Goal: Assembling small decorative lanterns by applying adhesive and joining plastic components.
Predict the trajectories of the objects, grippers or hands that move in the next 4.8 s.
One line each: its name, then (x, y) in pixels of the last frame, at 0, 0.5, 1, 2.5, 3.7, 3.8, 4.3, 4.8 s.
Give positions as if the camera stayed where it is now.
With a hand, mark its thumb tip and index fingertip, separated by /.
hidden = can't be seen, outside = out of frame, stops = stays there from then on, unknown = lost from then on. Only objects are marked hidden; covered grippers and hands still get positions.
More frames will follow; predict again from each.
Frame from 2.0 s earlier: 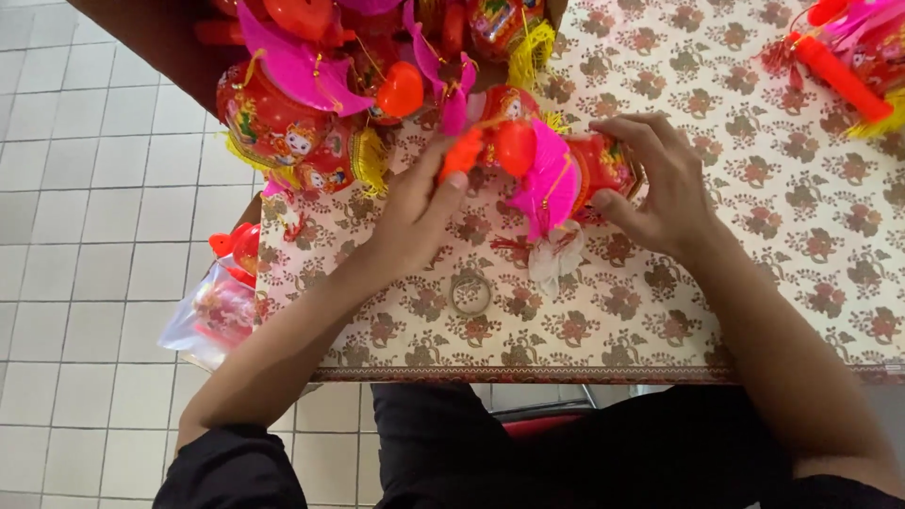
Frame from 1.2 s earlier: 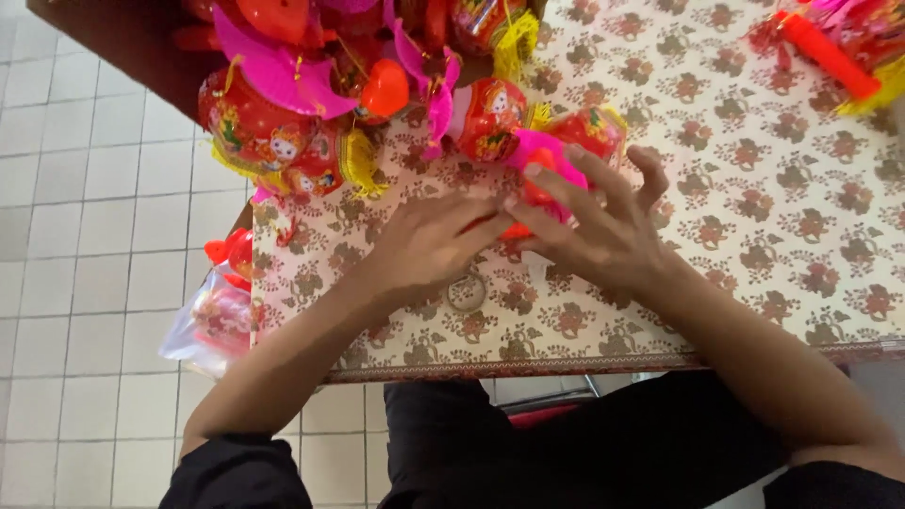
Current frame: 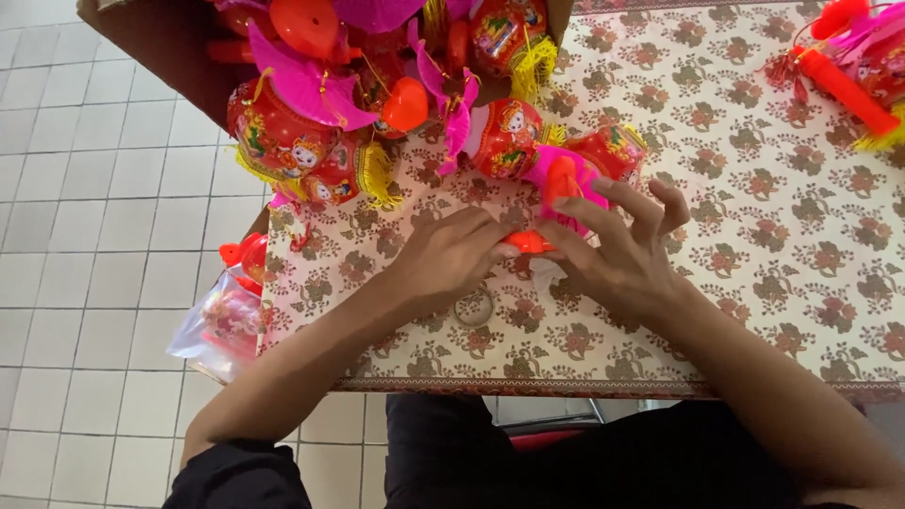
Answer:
red plastic handle tube: (512, 243) (513, 242) (511, 245) (513, 247) (488, 238) (488, 238) (494, 249) (470, 211)
red plastic handle cap: (540, 242) (542, 242) (541, 247) (550, 247) hidden hidden (511, 293) (511, 293)
blue and white battery: hidden hidden hidden hidden (513, 237) (513, 238) (525, 252) (496, 301)
left hand: (515, 252)/(517, 231) (523, 259)/(516, 233) (520, 262)/(517, 231) (516, 263)/(512, 232) (512, 249)/(515, 230) (511, 252)/(513, 231) (518, 265)/(523, 245) (489, 223)/(494, 213)
right hand: (538, 248)/(549, 223) (534, 250)/(545, 226) (532, 252)/(541, 228) (580, 239)/(581, 233) (530, 239)/(529, 218) (524, 249)/(524, 221) (531, 256)/(535, 241) (520, 306)/(522, 299)

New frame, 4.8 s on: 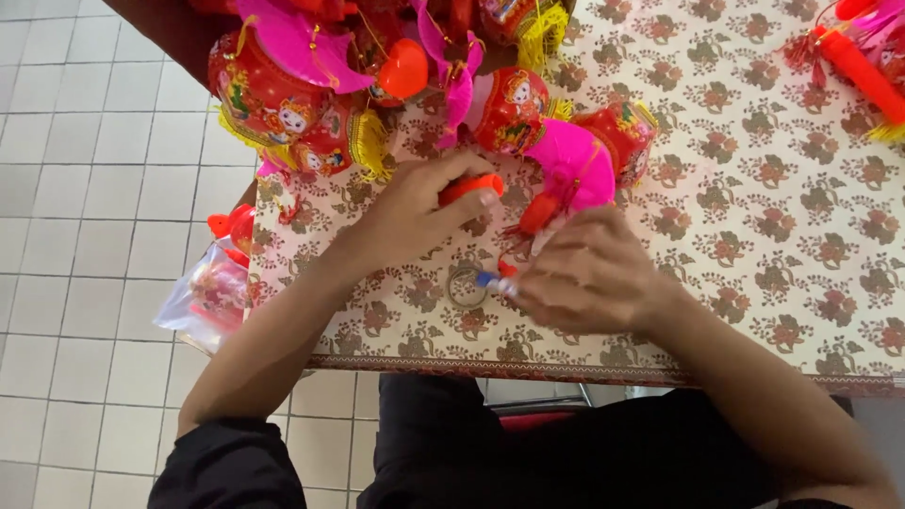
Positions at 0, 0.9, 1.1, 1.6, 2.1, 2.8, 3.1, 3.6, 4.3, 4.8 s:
red plastic handle tube: (471, 188) (487, 214) (458, 209) (445, 147) (450, 163) (467, 181) (477, 191) (492, 203) (493, 231) (497, 226)
red plastic handle cap: (508, 267) (508, 267) (508, 267) (508, 267) (504, 270) (500, 274) (501, 277) (547, 227) (535, 231) (535, 227)
blue and white battery: (495, 284) (458, 281) stops
blue and white battery: hidden hidden hidden (520, 226) (480, 277) (471, 277) stops
left hand: (491, 202)/(495, 192) (510, 232)/(521, 206) (510, 238)/(518, 221) (449, 161)/(462, 124) (458, 160)/(456, 156) (481, 185)/(475, 169) (491, 198)/(483, 178) (500, 221)/(505, 189) (512, 240)/(518, 222) (509, 238)/(489, 227)
right hand: (519, 290)/(522, 283) (528, 227)/(503, 213) (534, 233)/(513, 248) (525, 241)/(518, 211) (493, 287)/(474, 271) (505, 283)/(486, 265) (510, 289)/(498, 269) (540, 253)/(546, 210) (544, 236)/(541, 223) (529, 238)/(533, 216)

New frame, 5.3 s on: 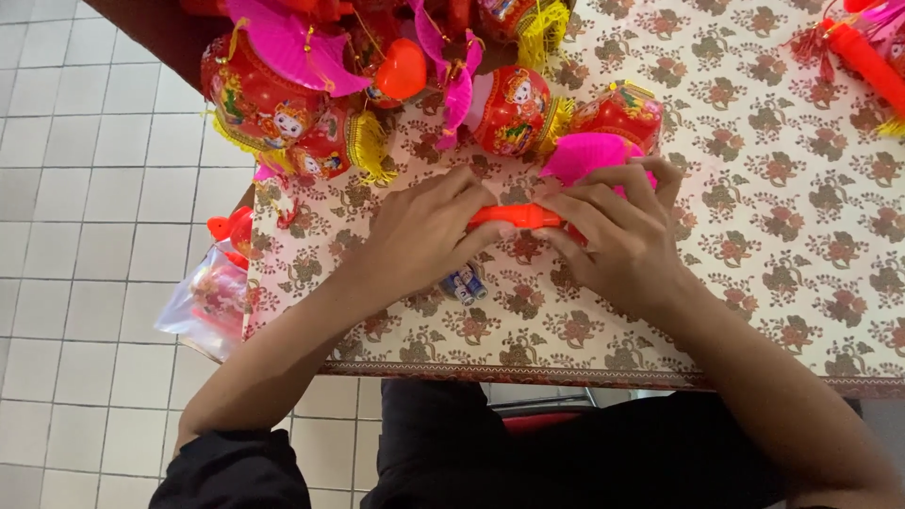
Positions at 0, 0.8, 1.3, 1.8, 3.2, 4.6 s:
red lantern with pink roof: (611, 139) (611, 139) (611, 139) (611, 139) (545, 188) (541, 232)
red plastic handle tube: (498, 216) (506, 212) (505, 211) (512, 215) (428, 140) (461, 171)
red plastic handle cap: (542, 216) (552, 212) (552, 210) (566, 218) (399, 72) (463, 137)
left hand: (507, 231)/(489, 209) (503, 224)/(495, 198) (500, 226)/(496, 202) (491, 199)/(490, 205) (514, 225)/(434, 121) (550, 250)/(481, 155)
right hand: (537, 224)/(543, 200) (543, 222)/(547, 191) (543, 221)/(548, 191) (564, 196)/(552, 190) (508, 253)/(566, 155) (570, 206)/(548, 205)

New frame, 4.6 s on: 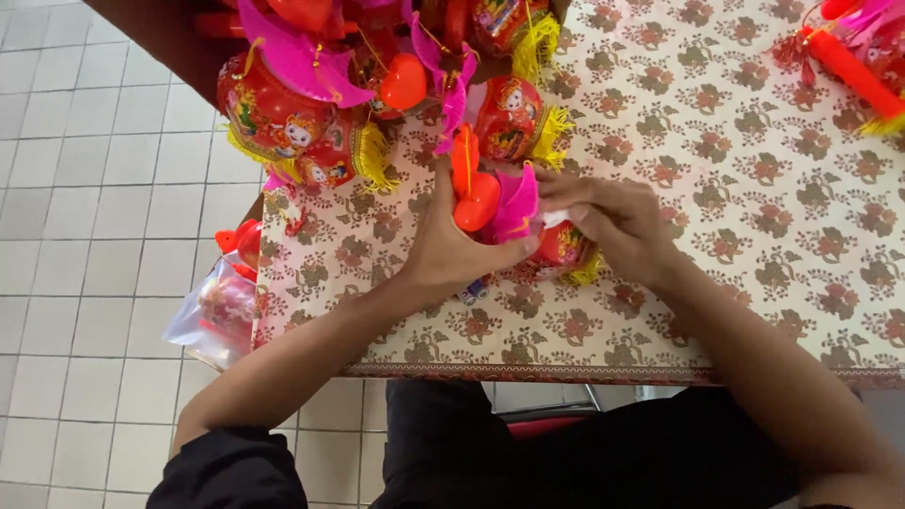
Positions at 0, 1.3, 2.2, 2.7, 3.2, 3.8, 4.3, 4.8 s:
red lantern with pink roof: (540, 230) (519, 207) (522, 184) (523, 168) (529, 163) (525, 170) (541, 194) (546, 207)
red plastic handle tube: (464, 177) (448, 170) (422, 139) (412, 167) (437, 177) (439, 176) (441, 177) (482, 240)
red plastic handle cap: (465, 144) (447, 132) (406, 82) (392, 138) (426, 147) (429, 146) (431, 144) (489, 224)
crumpled white tissue: (554, 218) (547, 217) (537, 219) (550, 199) (536, 220) (617, 166) (635, 147) (654, 127)
left hand: (549, 249)/(483, 162) (520, 223)/(457, 153) (498, 201)/(454, 156) (480, 198)/(444, 157) (482, 195)/(482, 169) (473, 203)/(483, 174) (486, 225)/(492, 174) (531, 280)/(523, 214)
right hand: (568, 208)/(546, 207) (550, 243)/(561, 229) (543, 238)/(544, 240) (561, 230)/(556, 228) (545, 228)/(550, 230) (609, 185)/(613, 199) (591, 189)/(606, 184) (672, 127)/(661, 130)

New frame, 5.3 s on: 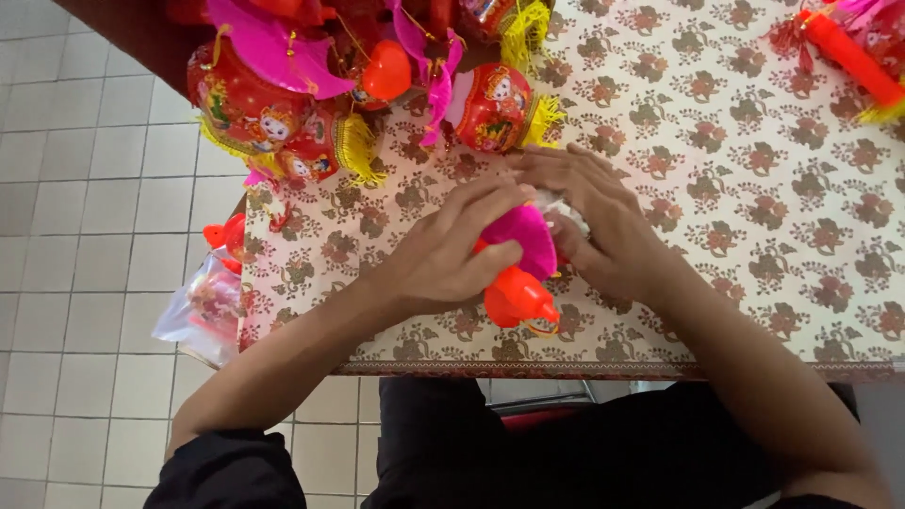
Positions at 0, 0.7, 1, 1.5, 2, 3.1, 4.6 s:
red lantern with pink roof: (526, 238) (499, 179) (510, 179) (529, 189) (520, 189) (511, 198) (487, 156)
red plastic handle tube: (502, 276) (470, 229) (465, 211) (467, 225) (423, 154) (442, 207) (383, 196)
red plastic handle cap: (537, 305) (482, 219) (477, 198) (473, 214) (392, 73) (445, 173) (356, 164)
crumpled white tissue: (563, 219) (537, 226) (585, 178) (599, 174) (589, 180) (567, 206) (591, 156)
left hand: (519, 261)/(524, 223) (520, 240)/(489, 197) (524, 245)/(482, 172) (526, 291)/(521, 193) (491, 187)/(451, 125) (487, 207)/(484, 191) (450, 187)/(419, 197)
right hand: (549, 210)/(515, 179) (520, 210)/(511, 164) (575, 197)/(591, 169) (579, 168)/(576, 147) (573, 180)/(572, 149) (541, 216)/(567, 170) (580, 150)/(585, 133)

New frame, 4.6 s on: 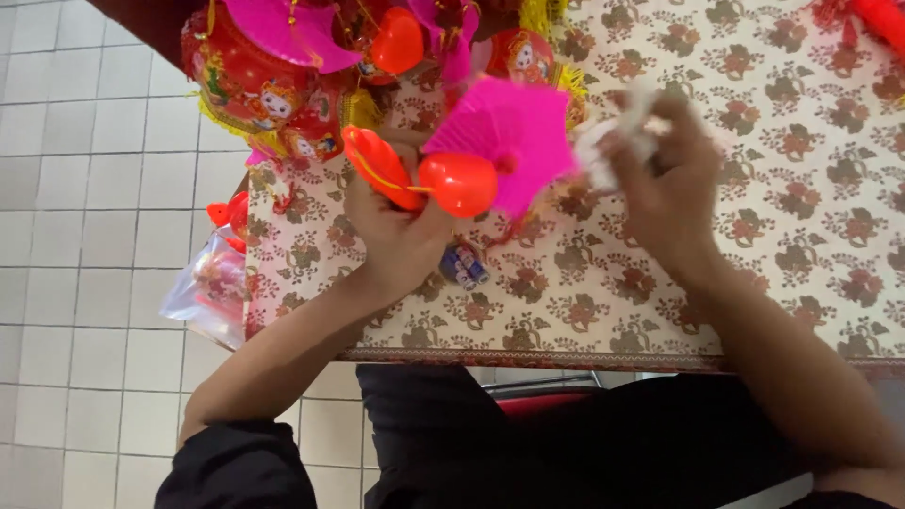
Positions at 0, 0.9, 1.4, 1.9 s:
red lantern with pink roof: (506, 141) (509, 145) (520, 156) (512, 150)
red plastic handle tube: (393, 184) (433, 218) (447, 223) (428, 190)
red plastic handle cap: (365, 148) (426, 193) (442, 199) (416, 141)
crumpled white tissue: (617, 141) (587, 196) (589, 180) (578, 223)
left hand: (465, 174)/(432, 186) (475, 204)/(459, 207) (492, 203)/(472, 225) (481, 177)/(471, 174)
right hand: (605, 134)/(612, 115) (579, 199)/(606, 183) (581, 195)/(595, 209) (607, 173)/(620, 186)

